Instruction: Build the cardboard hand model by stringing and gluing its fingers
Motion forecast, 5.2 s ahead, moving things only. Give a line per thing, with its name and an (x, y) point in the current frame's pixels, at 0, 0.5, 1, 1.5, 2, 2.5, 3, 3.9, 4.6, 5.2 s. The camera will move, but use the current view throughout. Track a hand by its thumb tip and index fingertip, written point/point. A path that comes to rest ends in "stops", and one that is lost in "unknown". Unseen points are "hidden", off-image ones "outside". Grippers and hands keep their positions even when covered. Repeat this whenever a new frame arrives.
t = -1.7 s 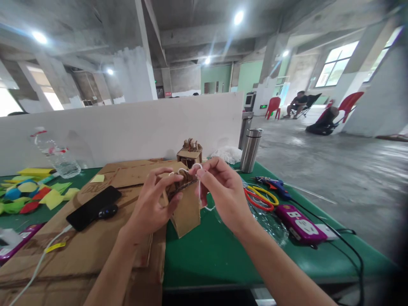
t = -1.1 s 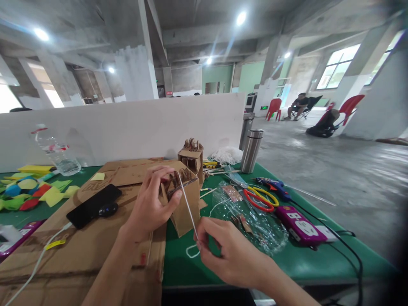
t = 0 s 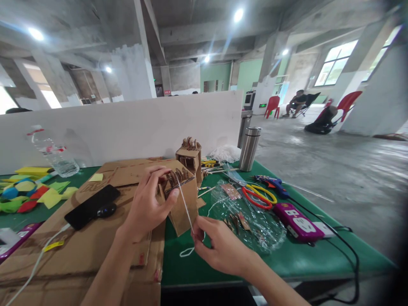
white string: (190, 223) (188, 224) (179, 226) (181, 225) (184, 225) (186, 226) (183, 225) (196, 212) (197, 209) hidden
left hand: (172, 188)/(171, 170) (171, 188)/(166, 166) (167, 185)/(170, 169) (168, 186)/(169, 166) (170, 185)/(169, 162) (171, 185)/(173, 165) (167, 186)/(165, 163) (173, 200)/(156, 176) (182, 213)/(174, 196) (178, 219)/(176, 197)
right hand: (200, 243)/(199, 242) (197, 244)/(196, 243) (184, 247)/(184, 247) (186, 245)/(186, 245) (190, 242)/(190, 243) (191, 244)/(191, 245) (189, 244)/(189, 245) (198, 213)/(199, 214) (195, 215)/(196, 200) (205, 200)/(202, 207)

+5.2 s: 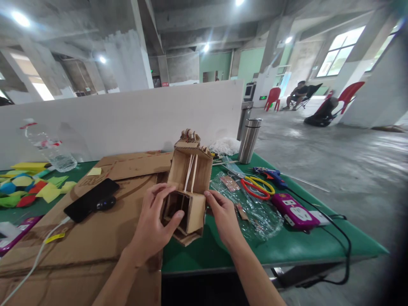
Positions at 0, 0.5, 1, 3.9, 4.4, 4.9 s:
cardboard box model with pulley wheels: (188, 194) (191, 200) (193, 201) (176, 206) (172, 204) (168, 202)
left hand: (176, 210)/(174, 189) (187, 251)/(181, 198) (188, 250)/(191, 199) (148, 179)/(164, 172) unknown
right hand: (204, 192)/(201, 199) (207, 192)/(203, 196) (206, 193)/(202, 196) (206, 202)/(205, 207) (208, 204)/(206, 210) (213, 211)/(209, 215)

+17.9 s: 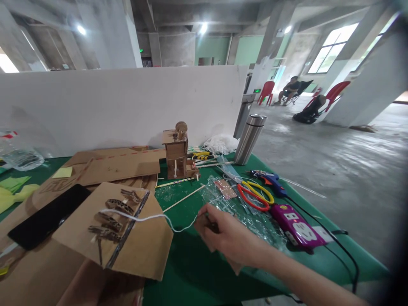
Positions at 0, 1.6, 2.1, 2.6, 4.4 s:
cardboard box model with pulley wheels: hidden hidden hidden (141, 217) (179, 212)
white string: (167, 222) (184, 226) (178, 226) (178, 226) (185, 225)
cardboard strip with red tape: hidden hidden (189, 243) (194, 257) hidden
small plain cardboard piece: hidden hidden (223, 276) (221, 266) hidden
right hand: (205, 223)/(200, 221) (213, 171)/(217, 170) (189, 251)/(198, 230) (190, 231)/(192, 239) unknown

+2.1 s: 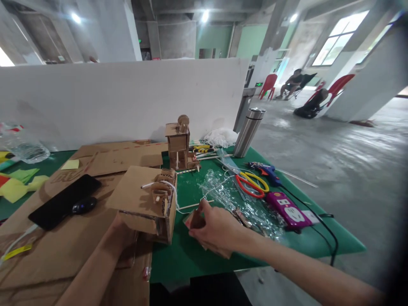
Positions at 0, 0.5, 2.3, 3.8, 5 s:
cardboard box model with pulley wheels: hidden (148, 201) (182, 197) (169, 183) (169, 183)
white string: (182, 211) (182, 211) (188, 208) (185, 192) (185, 192)
blue hot glue gun: (264, 172) (264, 172) (264, 172) (282, 153) (243, 214)
cardboard strip with red tape: (191, 224) (195, 236) hidden (185, 224) (177, 270)
small plain cardboard piece: (221, 250) (219, 242) hidden (207, 199) (207, 199)
right hand: (191, 230)/(199, 213) (192, 214)/(194, 222) unknown

